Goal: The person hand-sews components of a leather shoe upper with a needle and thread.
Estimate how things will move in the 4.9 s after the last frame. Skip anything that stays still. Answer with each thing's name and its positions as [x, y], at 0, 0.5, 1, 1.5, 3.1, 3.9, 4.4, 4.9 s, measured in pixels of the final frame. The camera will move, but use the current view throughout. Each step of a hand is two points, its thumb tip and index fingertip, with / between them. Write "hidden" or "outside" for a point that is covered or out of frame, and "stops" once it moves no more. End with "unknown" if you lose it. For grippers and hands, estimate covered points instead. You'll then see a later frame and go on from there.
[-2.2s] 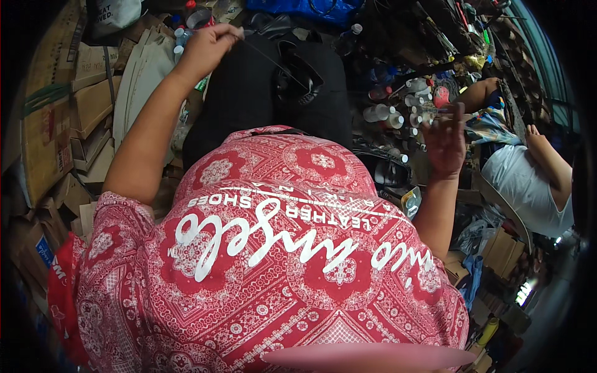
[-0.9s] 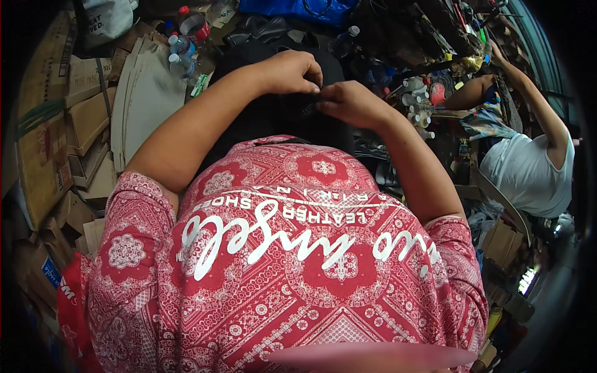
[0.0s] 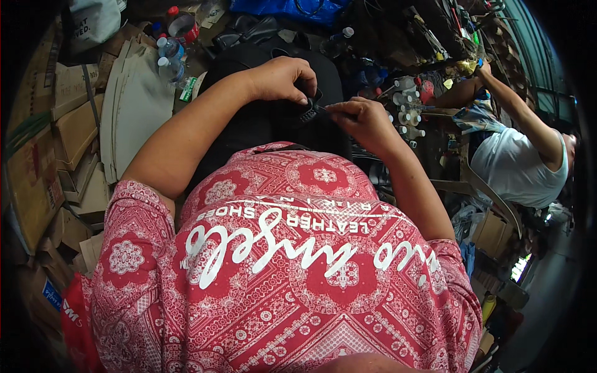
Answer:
left hand: [301, 104]/[309, 94] [301, 101]/[309, 92] [302, 99]/[310, 92] [302, 102]/[309, 94] [309, 102]/[315, 96] [306, 103]/[309, 98] [297, 105]/[313, 92] [307, 103]/[320, 89]

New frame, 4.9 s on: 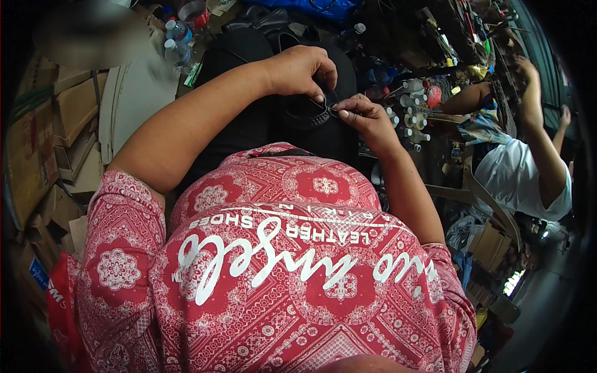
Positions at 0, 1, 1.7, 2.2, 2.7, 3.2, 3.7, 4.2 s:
black leather shoe upper: [308, 104] [316, 94] [316, 94] [316, 94] [316, 94] [316, 94] [316, 93] [315, 105]
steel sewing needle: [330, 108] [324, 108] [320, 110] [321, 107] [320, 104] [318, 103] [320, 103] hidden
left hand: [315, 99]/[330, 86] [297, 101]/[304, 94] [288, 97]/[301, 96] [293, 97]/[304, 95] [288, 100]/[302, 97] [288, 97]/[302, 95] [294, 100]/[302, 92] [306, 99]/[311, 91]
right hand: [338, 116]/[334, 109] [338, 122]/[330, 107] [338, 117]/[328, 109] [336, 117]/[325, 108] [336, 119]/[325, 106] [333, 119]/[323, 105] [327, 113]/[324, 99] [323, 106]/[324, 101]

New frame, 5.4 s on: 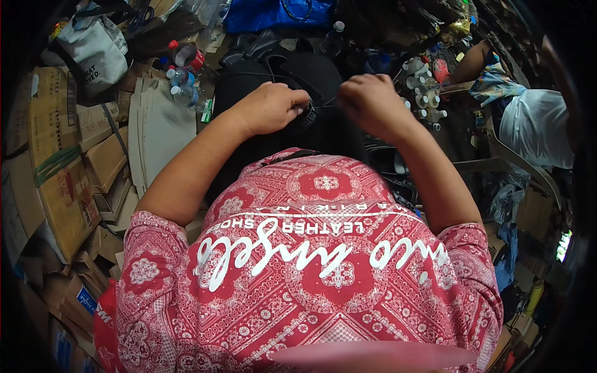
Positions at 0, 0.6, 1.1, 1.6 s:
dark sewing thread: [257, 74] [285, 111] [268, 107] [271, 95]
left hand: [299, 111]/[301, 106] [180, 108]/[184, 105] [208, 69]/[213, 88] [60, 114]/[56, 107]
right hand: [342, 100]/[344, 93] [394, 122]/[394, 118] [399, 77]/[386, 94] [464, 161]/[464, 156]

